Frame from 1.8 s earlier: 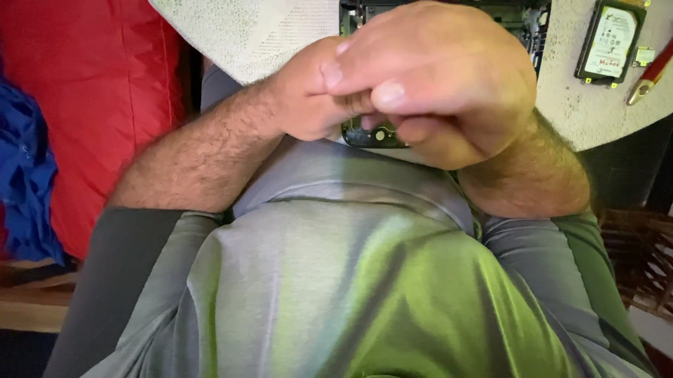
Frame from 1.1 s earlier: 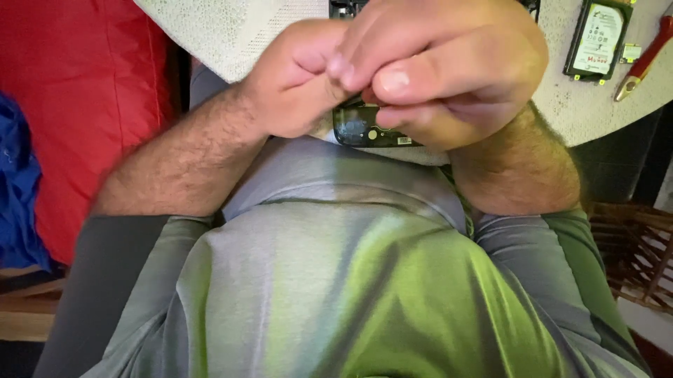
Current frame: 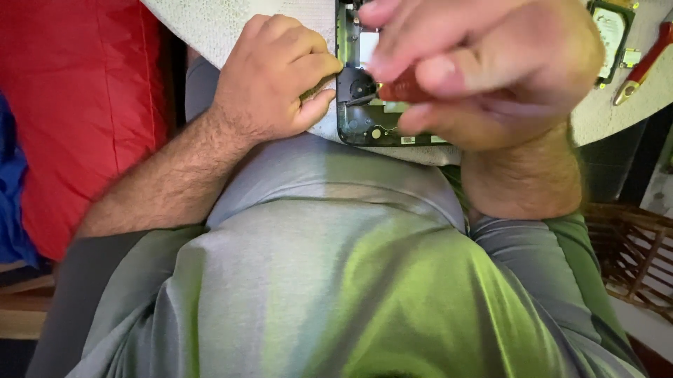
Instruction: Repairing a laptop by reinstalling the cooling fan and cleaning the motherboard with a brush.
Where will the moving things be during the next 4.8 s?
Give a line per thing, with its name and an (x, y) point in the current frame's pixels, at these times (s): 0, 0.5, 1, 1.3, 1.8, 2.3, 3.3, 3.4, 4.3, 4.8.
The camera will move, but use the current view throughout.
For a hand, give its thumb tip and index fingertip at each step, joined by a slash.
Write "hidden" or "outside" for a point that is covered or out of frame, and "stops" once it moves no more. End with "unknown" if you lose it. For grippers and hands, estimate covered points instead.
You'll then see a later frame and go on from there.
red-handled screwdriver: (393, 91) (400, 84) (391, 87) (393, 79) (390, 86) (380, 85) (396, 75) (414, 65) (420, 17) (417, 19)
right hand: (406, 114)/(427, 69) (400, 111)/(432, 68) (387, 108)/(414, 79) (395, 106)/(410, 67) (376, 108)/(399, 80) (364, 100)/(392, 87) (380, 84)/(429, 46) (397, 71)/(464, 24) (405, 32)/outside (408, 30)/outside

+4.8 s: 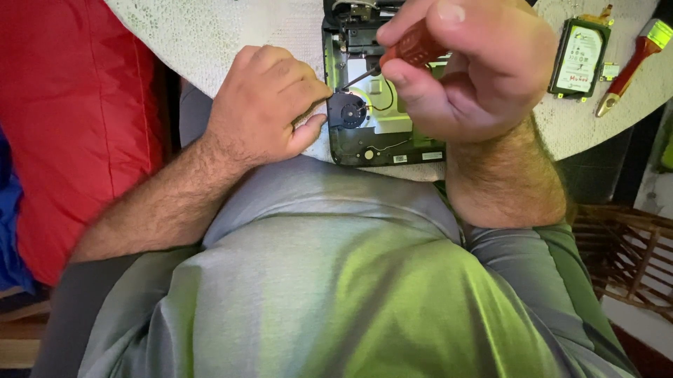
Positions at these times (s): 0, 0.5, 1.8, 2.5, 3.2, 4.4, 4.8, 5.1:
red-handled screwdriver: (397, 56) (383, 72) (378, 50) (374, 51) (369, 58) (376, 53) (382, 42) (501, 86)
left hand: (321, 114)/(325, 93) (321, 115)/(324, 94) (322, 114)/(324, 92) (322, 114)/(325, 92) (322, 114)/(324, 92) (322, 114)/(324, 94) (327, 117)/(325, 92) (335, 136)/(325, 89)
right hand: (390, 63)/(437, 13) (365, 90)/(408, 44) (365, 59)/(395, 31) (339, 63)/(385, 57) (352, 73)/(377, 33) (366, 71)/(401, 30) (378, 47)/(395, 17) (535, 97)/(540, 53)

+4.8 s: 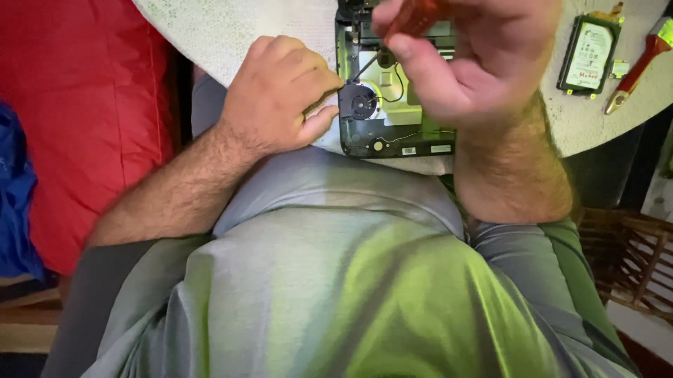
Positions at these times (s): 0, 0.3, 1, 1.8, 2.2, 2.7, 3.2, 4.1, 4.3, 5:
red-handled screwdriver: (397, 29) (515, 68) outside outside outside outside outside (641, 150) (662, 149) outside
tiny screw: hidden hidden hidden (560, 103) (523, 99) (484, 86) (483, 85) (472, 100) (476, 96) (487, 73)
left hand: (338, 109)/(336, 84) (346, 126)/(336, 81) (340, 123)/(347, 66) (451, 92)/(461, 63) (470, 105)/(493, 75) (475, 91)/(467, 87) (472, 88)/(463, 89) (451, 94)/(466, 85) (456, 108)/(472, 91) (496, 40)/(504, 32)
right hand: (393, 35)/(411, 4) (549, 75)/(554, 36) outside outside outside outside outside outside outside outside

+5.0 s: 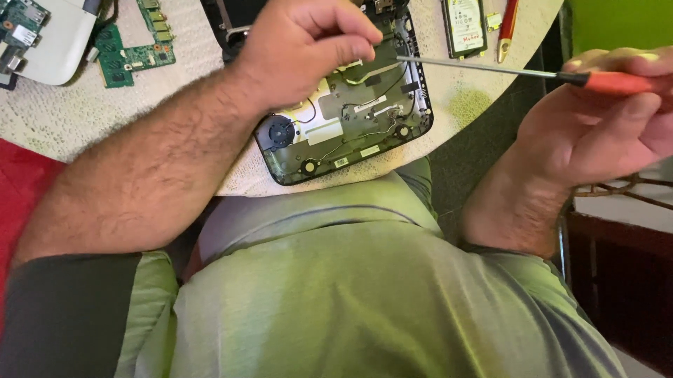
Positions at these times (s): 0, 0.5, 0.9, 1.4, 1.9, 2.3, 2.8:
red-handled screwdriver: (591, 81) (583, 94) (575, 97) (568, 105) (565, 112) stops
tiny screw: (380, 75) (378, 57) (376, 59) (379, 60) stops
left hand: (374, 48)/(377, 40) (377, 64)/(375, 47) (377, 68)/(377, 50) (379, 67)/(379, 49) stops
right hand: (647, 99)/(650, 71) (634, 117)/(633, 90) (625, 119)/(626, 95) (619, 130)/(614, 101) (613, 136)/(611, 110) (616, 140)/(620, 116) (618, 141)/(636, 118)

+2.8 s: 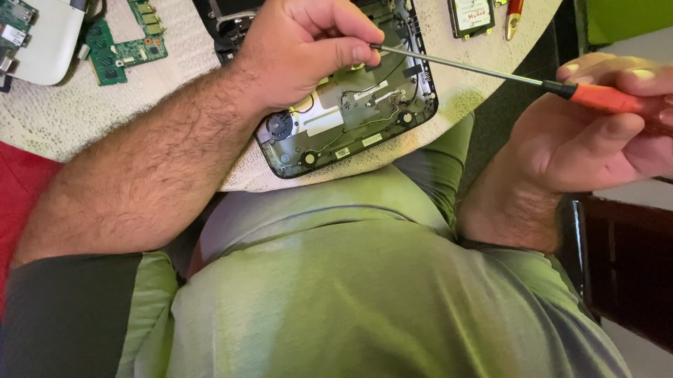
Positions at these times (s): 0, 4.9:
red-handled screwdriver: (578, 93) (320, 27)
left hand: (378, 54)/(377, 36) (339, 74)/(347, 12)
right hand: (633, 120)/(653, 95) (340, 51)/outside

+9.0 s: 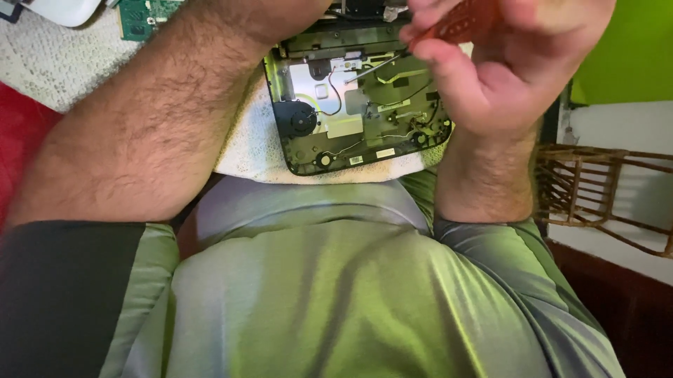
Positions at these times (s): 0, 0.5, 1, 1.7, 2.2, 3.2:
red-handled screwdriver: (426, 40) (508, 106) (565, 120) (477, 95) stops
right hand: (423, 44)/(503, 1) (528, 111)/(623, 109) (563, 142)/(576, 157) (472, 121)/(466, 115) stops

